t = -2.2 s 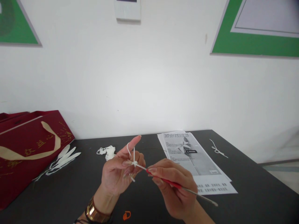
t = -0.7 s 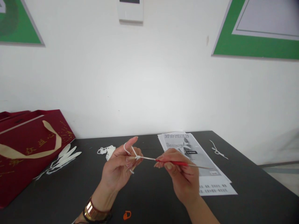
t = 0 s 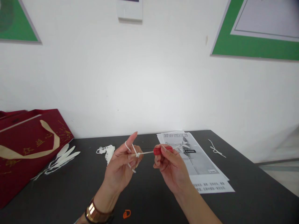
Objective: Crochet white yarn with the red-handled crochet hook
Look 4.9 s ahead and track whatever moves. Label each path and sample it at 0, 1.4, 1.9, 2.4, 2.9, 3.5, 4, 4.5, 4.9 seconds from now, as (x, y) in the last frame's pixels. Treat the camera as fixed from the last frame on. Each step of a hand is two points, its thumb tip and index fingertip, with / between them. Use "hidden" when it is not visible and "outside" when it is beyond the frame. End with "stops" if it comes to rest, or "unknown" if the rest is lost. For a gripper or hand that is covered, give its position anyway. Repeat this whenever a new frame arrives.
red-handled crochet hook: (160, 150) (161, 153) (167, 156) (169, 159) (171, 157) (163, 150) (157, 150) (153, 155) (155, 157)
white yarn crochet piece: (137, 155) (133, 152) (132, 156) (133, 159) (135, 160) (139, 160) (143, 154) (140, 161) (148, 169)
left hand: (135, 154)/(138, 134) (130, 152)/(138, 134) (128, 154)/(138, 137) (128, 156)/(140, 140) (130, 158)/(142, 142) (136, 161)/(143, 146) (140, 154)/(146, 143) (135, 165)/(140, 169) (138, 173)/(131, 178)
right hand: (162, 145)/(158, 146) (160, 153)/(156, 150) (162, 156)/(160, 155) (164, 160)/(161, 159) (166, 158)/(164, 158) (165, 146)/(161, 148) (158, 146)/(154, 147) (155, 149)/(151, 152) (155, 151)/(153, 155)

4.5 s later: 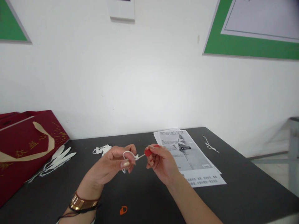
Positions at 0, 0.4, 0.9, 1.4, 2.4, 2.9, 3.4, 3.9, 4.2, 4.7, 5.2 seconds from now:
red-handled crochet hook: (148, 152) (150, 154) (151, 153) (152, 150) (151, 147) (152, 145) (151, 146) (150, 147) (150, 147) (155, 147) (149, 163)
white yarn crochet piece: (135, 158) (142, 165) (143, 163) (142, 157) (142, 158) (136, 148) (138, 151) (133, 154) (133, 155) (138, 150) (138, 150)
left hand: (129, 161)/(134, 166) (133, 170)/(126, 175) (135, 162)/(127, 177) (131, 158)/(138, 163) (142, 153)/(147, 140) (140, 149)/(141, 138) (141, 150)/(141, 136) (138, 151)/(140, 140) (139, 151)/(139, 136) (140, 146)/(134, 133) (140, 147)/(131, 132)
right hand: (149, 146)/(146, 149) (150, 148)/(148, 153) (150, 148)/(150, 151) (152, 146)/(150, 148) (152, 143)/(149, 145) (153, 141)/(149, 143) (152, 143)/(148, 144) (152, 143)/(148, 145) (151, 143)/(147, 145) (150, 145)/(147, 143) (146, 159)/(138, 150)

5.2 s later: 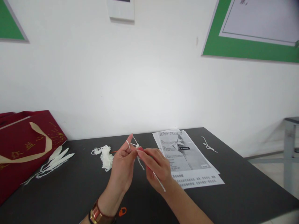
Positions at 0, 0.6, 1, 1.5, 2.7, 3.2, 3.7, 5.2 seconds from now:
red-handled crochet hook: (149, 164) (153, 154) (153, 152) (155, 147) (160, 148) (162, 150) (164, 153) (162, 148)
white yarn crochet piece: (138, 151) (137, 150) (137, 150) (138, 150) (131, 154) (128, 157) (126, 159) (133, 158)
left hand: (140, 148)/(131, 133) (138, 147)/(127, 130) (138, 147)/(131, 133) (139, 147)/(126, 130) (131, 148)/(129, 130) (129, 152)/(130, 131) (127, 154)/(135, 134) (138, 151)/(131, 130)
right hand: (146, 160)/(138, 151) (148, 151)/(145, 147) (149, 150)/(145, 146) (151, 145)/(148, 144) (158, 148)/(155, 146) (159, 150)/(157, 149) (159, 154)/(156, 153) (158, 149)/(157, 147)

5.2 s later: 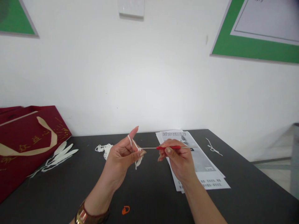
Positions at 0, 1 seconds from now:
red-handled crochet hook: (169, 147) (173, 156)
right hand: (165, 148)/(164, 147) (166, 157)/(162, 155)

